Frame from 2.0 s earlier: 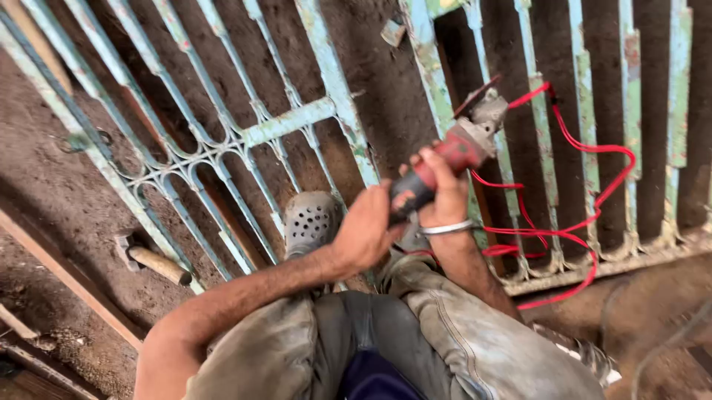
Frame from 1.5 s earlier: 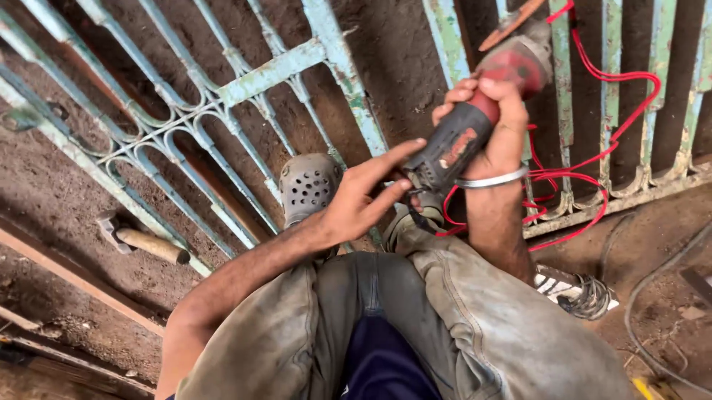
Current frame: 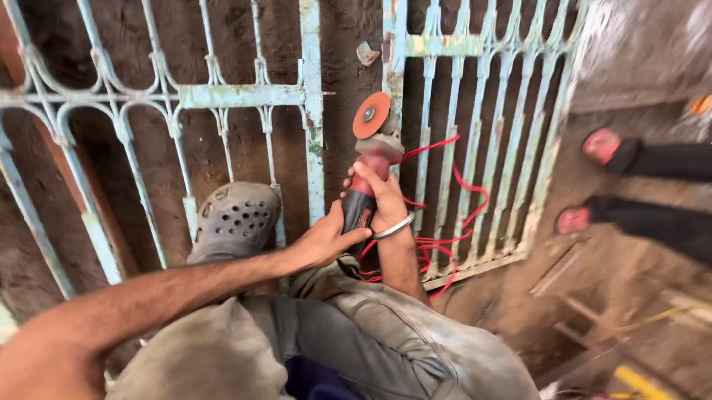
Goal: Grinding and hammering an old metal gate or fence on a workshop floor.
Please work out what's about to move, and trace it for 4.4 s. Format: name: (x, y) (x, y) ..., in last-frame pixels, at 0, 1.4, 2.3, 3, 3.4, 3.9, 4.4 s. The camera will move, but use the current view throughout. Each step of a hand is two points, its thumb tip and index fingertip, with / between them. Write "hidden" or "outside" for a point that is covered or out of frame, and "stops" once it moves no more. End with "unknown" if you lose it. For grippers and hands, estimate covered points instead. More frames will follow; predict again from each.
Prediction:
left hand: (373, 230)/(362, 202) (384, 230)/(381, 200) stops

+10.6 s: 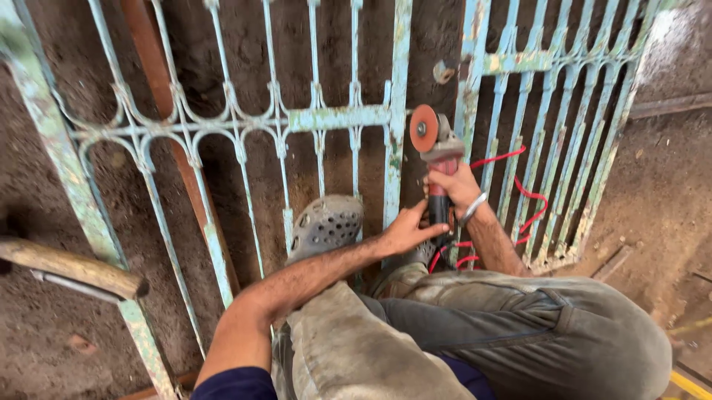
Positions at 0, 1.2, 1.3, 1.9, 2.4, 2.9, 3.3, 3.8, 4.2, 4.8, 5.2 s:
red and black angle grinder: (442, 169) (451, 149) (451, 149) (435, 143) (419, 147) (446, 140) (448, 147) (454, 150) (451, 149) (446, 118) (441, 126)
left hand: (444, 228)/(436, 203) (416, 227)/(441, 212) (412, 222)/(439, 210) (398, 208)/(418, 196) (406, 195)/(401, 196) (405, 209)/(426, 203) (420, 225)/(439, 209) (427, 230)/(450, 216) (423, 228)/(448, 213) (424, 203)/(443, 185) (420, 203)/(441, 182)
right hand: (429, 176)/(430, 169) (435, 142)/(432, 140) (436, 140)/(431, 145) (427, 142)/(423, 142) (416, 147)/(412, 152) (434, 139)/(432, 143) (432, 141)/(428, 145) (436, 142)/(433, 139) (432, 148)/(430, 146) (439, 123)/(444, 131) (425, 129)/(426, 128)

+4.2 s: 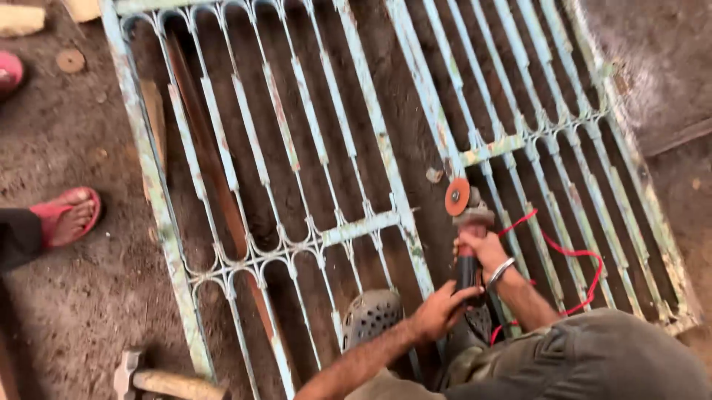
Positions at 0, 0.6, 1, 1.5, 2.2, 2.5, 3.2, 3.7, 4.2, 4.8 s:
red and black angle grinder: (471, 233) (462, 211) (458, 218) (456, 215) (461, 218) (460, 222) (461, 215) (457, 211) stops
left hand: (469, 310)/(481, 289) (466, 287)/(475, 266) (463, 288)/(471, 263) (462, 286)/(470, 255) (307, 233)/(344, 234) (423, 260)/(409, 248) (470, 286)/(478, 257) (467, 283)/(476, 254) (467, 288)/(476, 257) (468, 289)/(476, 259)
right hand: (459, 237)/(459, 236) (463, 216)/(469, 221) (448, 224)/(450, 224) (444, 223)/(445, 224) (447, 230)/(450, 227) (447, 229)/(449, 227) (450, 221)/(451, 224) (445, 219)/(446, 220) stops

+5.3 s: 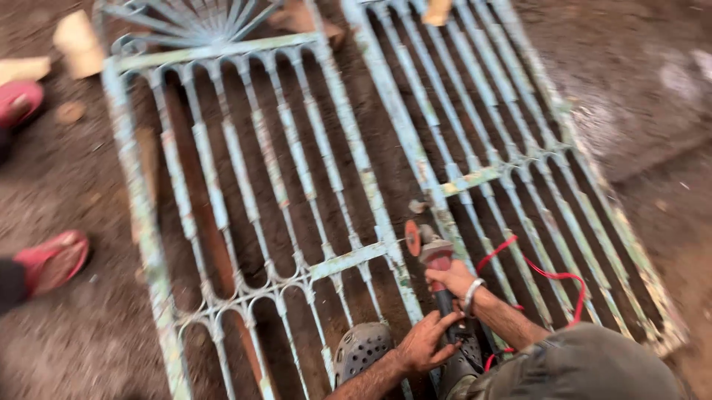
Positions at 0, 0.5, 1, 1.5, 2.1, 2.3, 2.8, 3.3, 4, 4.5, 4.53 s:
red and black angle grinder: (439, 267) (445, 267) (448, 264) (445, 263) (442, 269) (442, 269) (440, 260) (435, 258) (437, 260) (445, 250) (446, 249)
left hand: (458, 350)/(464, 315) (459, 348)/(465, 314) (460, 338)/(466, 309) (459, 342)/(464, 313) (458, 347)/(466, 319) (458, 348)/(467, 318) (458, 334)/(460, 304) (453, 328)/(456, 299) (456, 329)/(458, 303) (440, 322)/(444, 290) (437, 317)/(441, 286)
right hand: (429, 272)/(431, 274) (431, 275)/(434, 280) (434, 273)/(436, 271) (431, 273)/(434, 272) (430, 279)/(434, 277) (431, 279)/(435, 278) (428, 270)/(431, 268) (426, 269)/(428, 266) (426, 267)/(429, 267) (432, 256)/(435, 256) (434, 255)/(435, 255)

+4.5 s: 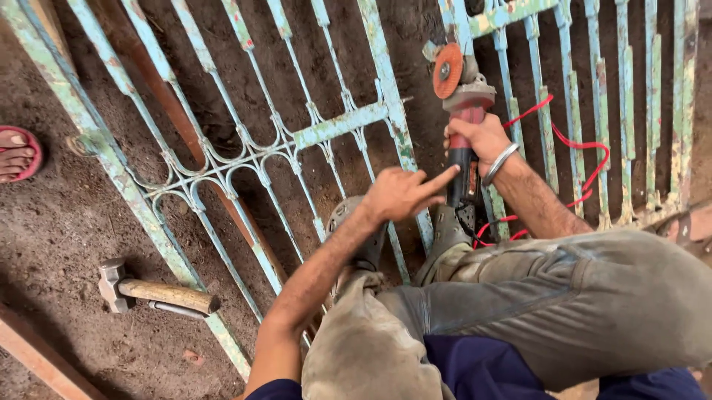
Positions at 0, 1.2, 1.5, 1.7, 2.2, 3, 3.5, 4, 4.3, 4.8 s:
red and black angle grinder: (466, 118) (458, 85) (451, 77) (445, 94) (450, 103) (452, 130) stops
left hand: (442, 202)/(453, 168) (441, 127)/(429, 111) (464, 174)/(473, 137) (465, 189)/(474, 155) (457, 195)/(465, 165) (480, 193)/(475, 172) (478, 186)/(473, 167) stops
right hand: (448, 125)/(450, 125) (444, 91)/(448, 96) (436, 93)/(443, 99) (435, 117)/(440, 118) (435, 117)/(439, 117) (439, 143)/(444, 140) stops

